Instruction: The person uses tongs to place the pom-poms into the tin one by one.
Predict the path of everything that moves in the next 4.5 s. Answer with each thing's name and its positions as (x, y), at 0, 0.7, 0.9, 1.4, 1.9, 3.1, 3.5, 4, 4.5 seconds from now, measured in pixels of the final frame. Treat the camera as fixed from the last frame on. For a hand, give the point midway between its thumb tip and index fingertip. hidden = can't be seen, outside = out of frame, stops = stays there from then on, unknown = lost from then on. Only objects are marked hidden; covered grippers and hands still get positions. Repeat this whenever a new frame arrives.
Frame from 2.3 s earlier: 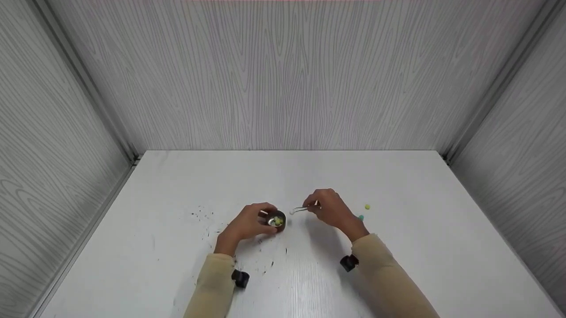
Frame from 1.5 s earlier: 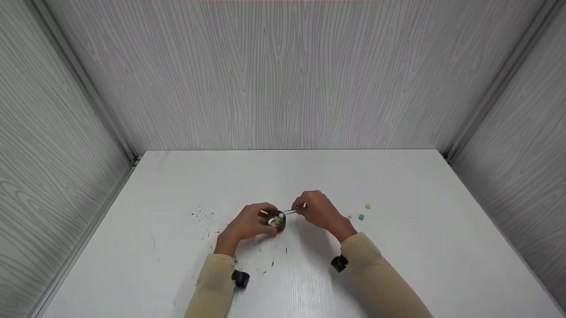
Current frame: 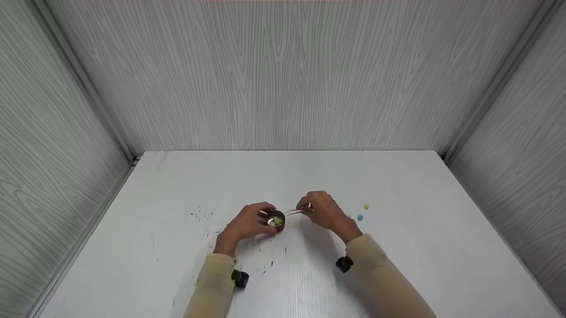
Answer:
metal tweezers: (299, 210) (327, 210) (337, 209) (362, 208) (378, 205) (381, 206) (380, 206) (370, 204) (353, 201)
yellow pom-pom: (366, 207) (366, 207) (366, 207) (366, 207) (366, 207) (367, 208) (366, 209) (355, 206) (339, 203)
right hand: (296, 205) (323, 206) (334, 205) (359, 203) (374, 200) (378, 202) (376, 203) (366, 200) (349, 198)

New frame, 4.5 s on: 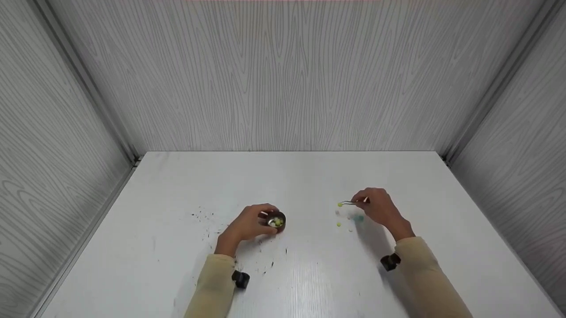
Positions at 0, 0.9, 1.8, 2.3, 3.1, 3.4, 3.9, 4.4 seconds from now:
metal tweezers: (354, 202) (327, 206) (310, 209) (303, 212) (294, 218) (296, 219) (311, 215) (335, 212)
yellow pom-pom: (340, 204) (313, 208) (296, 213) (288, 216) (280, 221) (279, 222) hidden hidden
right hand: (350, 199) (323, 202) (306, 205) (299, 208) (291, 212) (292, 213) (307, 211) (330, 209)

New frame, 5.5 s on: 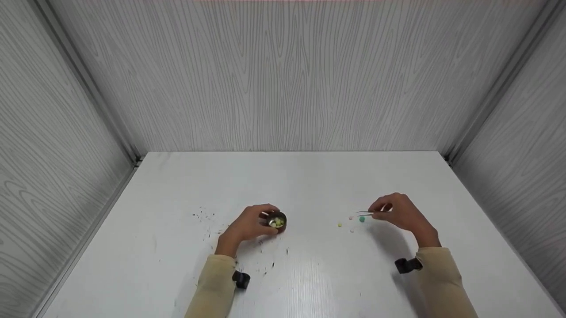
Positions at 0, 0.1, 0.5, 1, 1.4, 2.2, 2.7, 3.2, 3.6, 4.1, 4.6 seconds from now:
metal tweezers: (373, 213) (374, 213) (376, 213) (379, 214) (378, 214) (377, 216) (377, 216) (378, 217) (371, 214) (351, 213) (326, 214)
blue pom-pom: (362, 219) (362, 219) (362, 219) (362, 219) (362, 219) (362, 219) (362, 220) (362, 220) (356, 216) (335, 217) (311, 219)
right hand: (368, 210) (369, 210) (372, 210) (376, 211) (374, 211) (373, 213) (374, 211) (374, 213) (367, 209) (345, 209) (321, 210)

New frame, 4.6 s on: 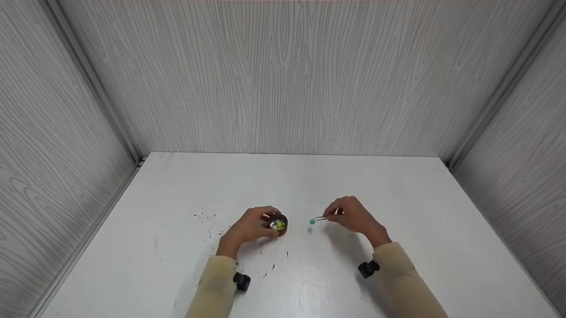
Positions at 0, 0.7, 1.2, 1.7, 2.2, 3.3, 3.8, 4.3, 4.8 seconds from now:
metal tweezers: (327, 217) (299, 215) (287, 217) (287, 217) (290, 218) (297, 214) (293, 220) (291, 218) (289, 217)
blue pom-pom: (312, 222) (285, 221) (275, 224) (274, 223) (275, 224) (281, 224) (279, 224) stops
right hand: (322, 214) (295, 211) (284, 212) (284, 211) (286, 212) (295, 210) (290, 213) stops

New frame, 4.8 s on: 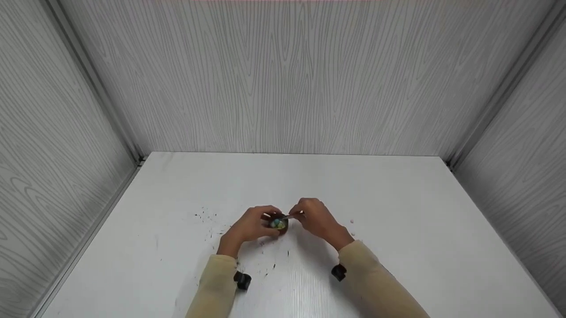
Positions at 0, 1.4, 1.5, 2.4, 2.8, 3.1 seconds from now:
metal tweezers: (290, 216) (346, 211) (352, 212) (366, 218) (365, 217) (360, 215)
right hand: (287, 211) (340, 207) (347, 208) (362, 213) (360, 213) (356, 210)

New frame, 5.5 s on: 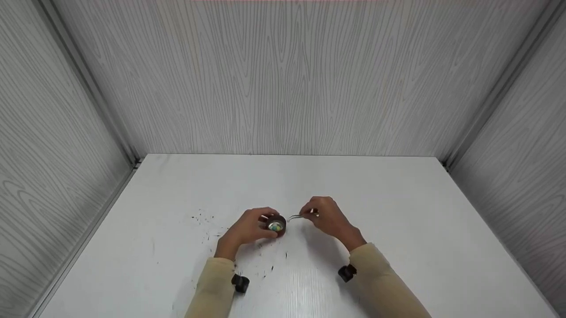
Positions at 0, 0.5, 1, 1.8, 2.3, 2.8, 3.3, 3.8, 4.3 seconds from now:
metal tweezers: (302, 216) (297, 217) (305, 213) (333, 214) (345, 216) (353, 220) stops
right hand: (298, 211) (293, 213) (301, 209) (327, 210) (340, 213) (347, 216) stops

